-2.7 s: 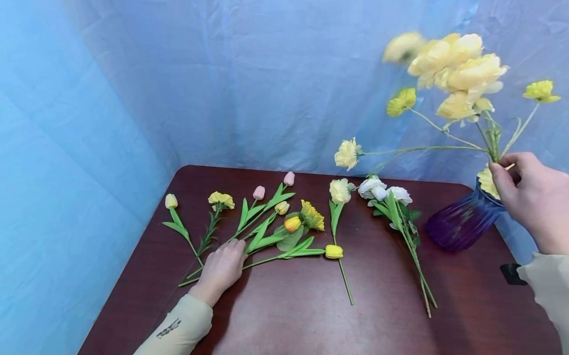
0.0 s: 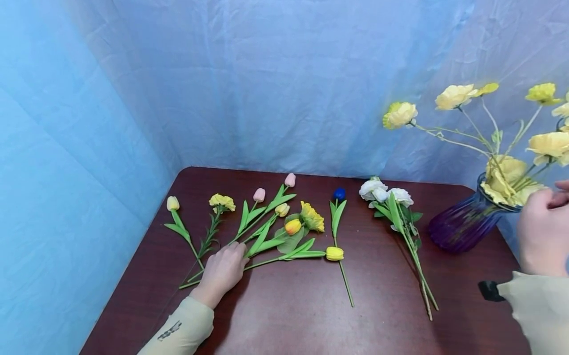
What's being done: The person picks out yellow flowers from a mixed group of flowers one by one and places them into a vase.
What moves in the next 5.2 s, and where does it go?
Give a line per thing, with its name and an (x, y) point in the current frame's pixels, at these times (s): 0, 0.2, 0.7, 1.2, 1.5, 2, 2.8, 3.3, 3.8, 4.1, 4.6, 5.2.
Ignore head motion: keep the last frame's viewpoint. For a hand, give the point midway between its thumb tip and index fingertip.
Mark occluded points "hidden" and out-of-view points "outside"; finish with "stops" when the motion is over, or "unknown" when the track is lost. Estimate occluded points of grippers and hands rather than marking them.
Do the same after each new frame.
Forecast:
orange-yellow tulip: (264, 242) (268, 243) (281, 231) (298, 225) (298, 233) (295, 238) (299, 235) (320, 227) (343, 212) (362, 202) (378, 184) (434, 144)
bright yellow tulip: (289, 256) (289, 256) (289, 256) (289, 256) (289, 256) (289, 256) (289, 256) (305, 251) (317, 247) stops
pink tulip: (244, 224) (244, 224) (244, 224) (244, 224) (244, 224) (244, 224) (244, 224) (246, 228) (256, 230) stops
yellow sunflower: (298, 233) (298, 233) (298, 233) (298, 233) (298, 233) (298, 233) (298, 233) (304, 231) (312, 229) stops
yellow carnation: (213, 227) (213, 227) (213, 227) (213, 227) (213, 227) (213, 227) (208, 234) (230, 233) (241, 233) stops
pale yellow tulip: (185, 234) (185, 234) (185, 234) (185, 234) (185, 234) (185, 234) (185, 234) (210, 228) (229, 221) stops
pale yellow tulip: (264, 225) (264, 225) (264, 225) (264, 225) (264, 225) (264, 225) (264, 225) (264, 225) (278, 228) stops
blue tulip: (335, 232) (335, 232) (335, 232) (335, 232) (335, 232) (335, 232) (335, 232) (341, 228) (349, 227) stops
left hand: (248, 258) (251, 259) (266, 247) (295, 237) (295, 241) (237, 239) (207, 254) (232, 252) (237, 251) (227, 252) (230, 254) unknown
right hand: (547, 188) (503, 187) (408, 204) (383, 222) (375, 229) (343, 243) (298, 271) (332, 250) (368, 230) (389, 210) (414, 186) (454, 159)

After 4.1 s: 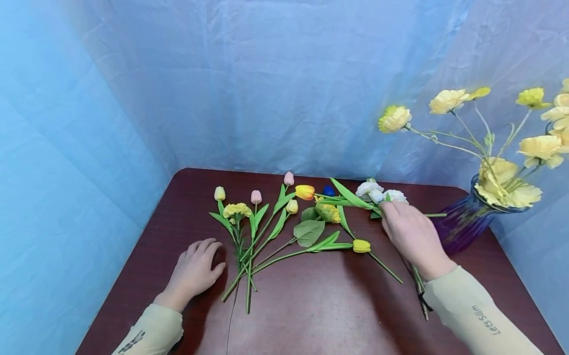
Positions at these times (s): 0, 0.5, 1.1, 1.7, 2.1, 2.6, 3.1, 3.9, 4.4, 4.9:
orange-yellow tulip: (360, 203) (376, 185) (429, 147) (486, 118) (498, 116) (520, 114) (541, 138) (519, 141) (506, 143) (504, 141)
right hand: (386, 211) (411, 188) (449, 161) (490, 144) (497, 146) (505, 147) (526, 148) unknown

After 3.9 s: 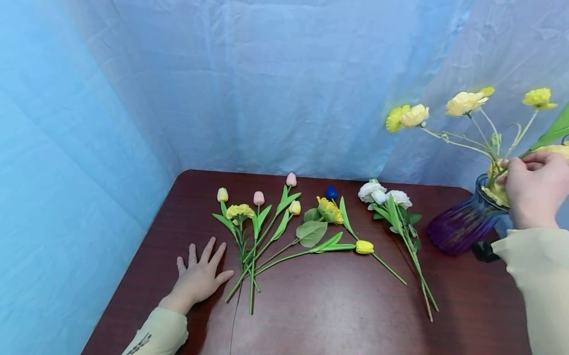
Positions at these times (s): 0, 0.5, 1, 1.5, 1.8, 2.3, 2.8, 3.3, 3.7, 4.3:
orange-yellow tulip: (522, 140) (508, 142) (506, 137) stops
bright yellow tulip: (318, 249) (318, 249) (318, 249) (318, 249) (320, 248) (339, 252) (352, 254) (365, 243) (365, 248) (350, 231)

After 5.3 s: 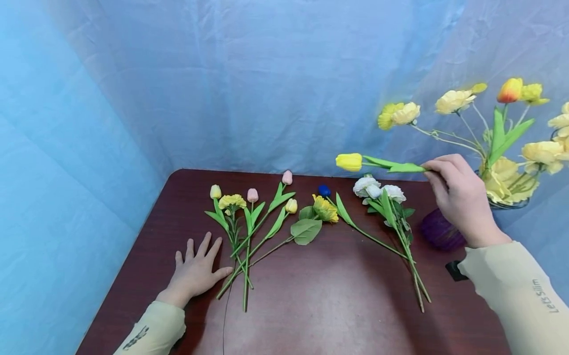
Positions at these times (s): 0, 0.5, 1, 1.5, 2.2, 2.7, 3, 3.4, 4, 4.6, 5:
bright yellow tulip: (413, 168) (482, 134) (495, 143) (489, 164) stops
pink tulip: (270, 210) (270, 210) (270, 210) (270, 210) (270, 210) (273, 207) (280, 207) (295, 207) (301, 208) (303, 206) (320, 201)
right hand: (426, 168) (480, 149) (492, 168) (500, 173) (440, 193) (406, 215) (394, 224) (343, 244) (330, 251) (319, 251) (373, 224)

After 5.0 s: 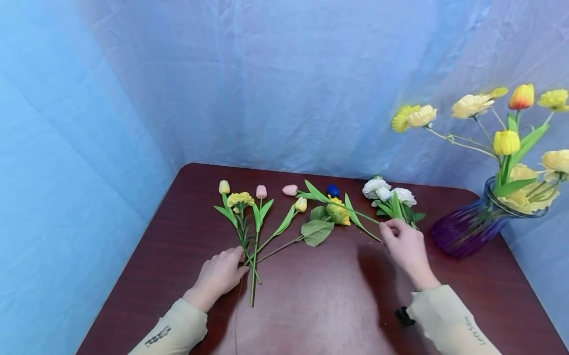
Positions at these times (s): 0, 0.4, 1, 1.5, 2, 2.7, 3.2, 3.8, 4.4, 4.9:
pink tulip: (329, 201) (348, 204) (374, 215) stops
yellow sunflower: (319, 230) (319, 230) (319, 230) (319, 230) (319, 230) (331, 227) (337, 224) (337, 202) (335, 190) (375, 186)
left hand: (248, 267) (246, 266) (247, 263) (239, 252) (233, 250) unknown
right hand: (382, 226) (405, 222) (409, 233) (337, 247) (307, 241) (304, 238) (315, 240) (321, 222) (360, 188) (410, 176)

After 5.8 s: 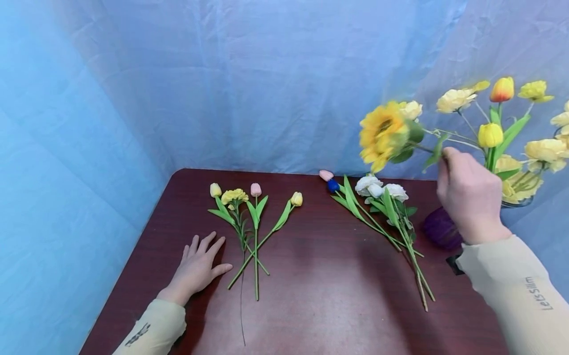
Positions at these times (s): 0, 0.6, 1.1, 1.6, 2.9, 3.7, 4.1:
pink tulip: (256, 225) (256, 225) (256, 225) (256, 225) (256, 225) (283, 220) (292, 206)
yellow sunflower: (416, 144) (513, 108) (493, 134) (478, 152) stops
right hand: (447, 155) (505, 147) (496, 183) (501, 183) (357, 222) (312, 252) (324, 246)

